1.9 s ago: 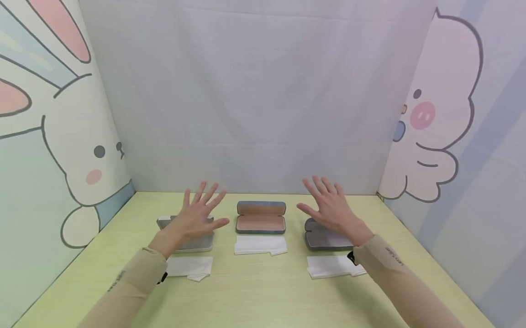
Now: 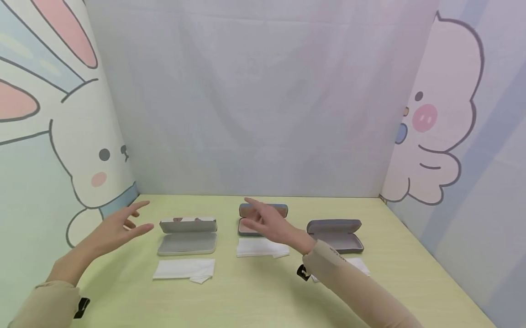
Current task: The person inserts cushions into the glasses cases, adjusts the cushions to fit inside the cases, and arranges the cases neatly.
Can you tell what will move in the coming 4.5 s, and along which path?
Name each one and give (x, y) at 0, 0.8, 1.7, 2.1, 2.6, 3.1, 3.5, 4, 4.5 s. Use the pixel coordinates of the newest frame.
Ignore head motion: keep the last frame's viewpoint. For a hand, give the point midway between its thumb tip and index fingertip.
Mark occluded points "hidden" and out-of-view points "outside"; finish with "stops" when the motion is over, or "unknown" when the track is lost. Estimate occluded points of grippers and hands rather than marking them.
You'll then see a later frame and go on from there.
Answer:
left hand: (145, 216) (141, 257) (151, 270) (153, 270) (155, 270) (155, 270) (157, 272) (160, 273) (161, 278)
right hand: (242, 213) (222, 242) (210, 267) (206, 271) (205, 272) (204, 273) (205, 272) (205, 277) (204, 282)

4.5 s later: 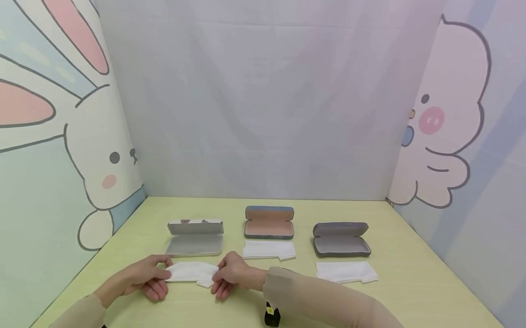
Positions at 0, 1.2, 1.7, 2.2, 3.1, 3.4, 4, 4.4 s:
folded white cloth cushion: (192, 272) (190, 263) (190, 256) (191, 250) (192, 242) stops
left hand: (169, 279) (164, 268) (164, 262) (166, 256) (167, 247) stops
right hand: (211, 283) (210, 270) (210, 263) (208, 257) (208, 247) stops

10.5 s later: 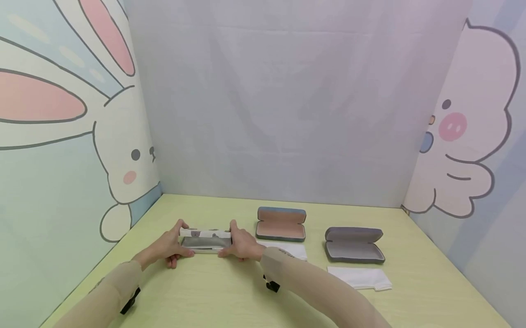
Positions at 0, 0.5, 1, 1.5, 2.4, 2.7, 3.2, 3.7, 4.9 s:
folded white cloth cushion: (291, 250) (291, 250) (291, 250) (291, 250) (291, 250) (291, 250) (289, 245) (288, 247) (282, 235)
left hand: (189, 245) (187, 244) (194, 230) (232, 235) (255, 249) (256, 248) (260, 249) (261, 253) (258, 238)
right hand: (221, 248) (221, 248) (228, 227) (272, 221) (303, 251) (302, 251) (301, 253) (300, 255) (299, 239)

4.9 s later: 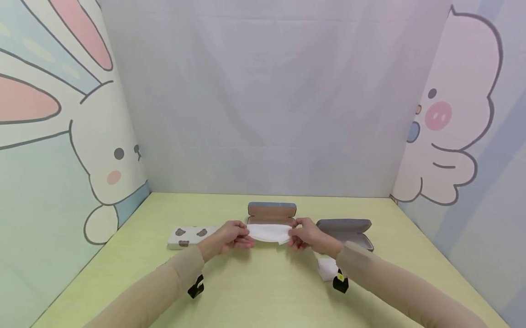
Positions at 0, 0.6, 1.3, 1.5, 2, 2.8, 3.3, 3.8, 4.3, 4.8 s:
folded white cloth cushion: (270, 233) (269, 221) (270, 223) stops
left hand: (248, 234) (250, 223) (253, 223) (253, 224) (248, 230) (249, 227) (246, 228) (247, 223) (252, 222) (252, 222)
right hand: (290, 234) (288, 221) (290, 224) (292, 226) (295, 223) (290, 225) (285, 228) (286, 223) stops

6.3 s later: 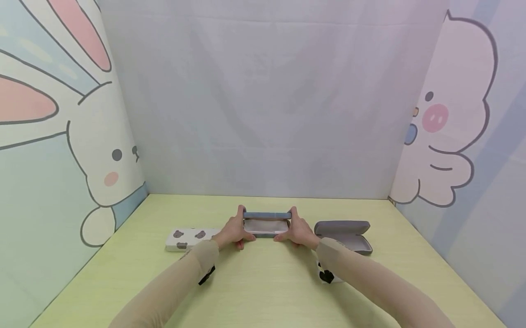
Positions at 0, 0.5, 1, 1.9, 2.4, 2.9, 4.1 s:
folded white cloth cushion: (336, 279) (336, 279) (336, 279) (336, 279) (336, 279) (336, 279) (372, 272)
left hand: (250, 229) (251, 228) (251, 229) (268, 226) (311, 267) (322, 274) (328, 278)
right hand: (281, 230) (281, 230) (281, 230) (295, 217) (358, 248) (375, 269) (369, 272)

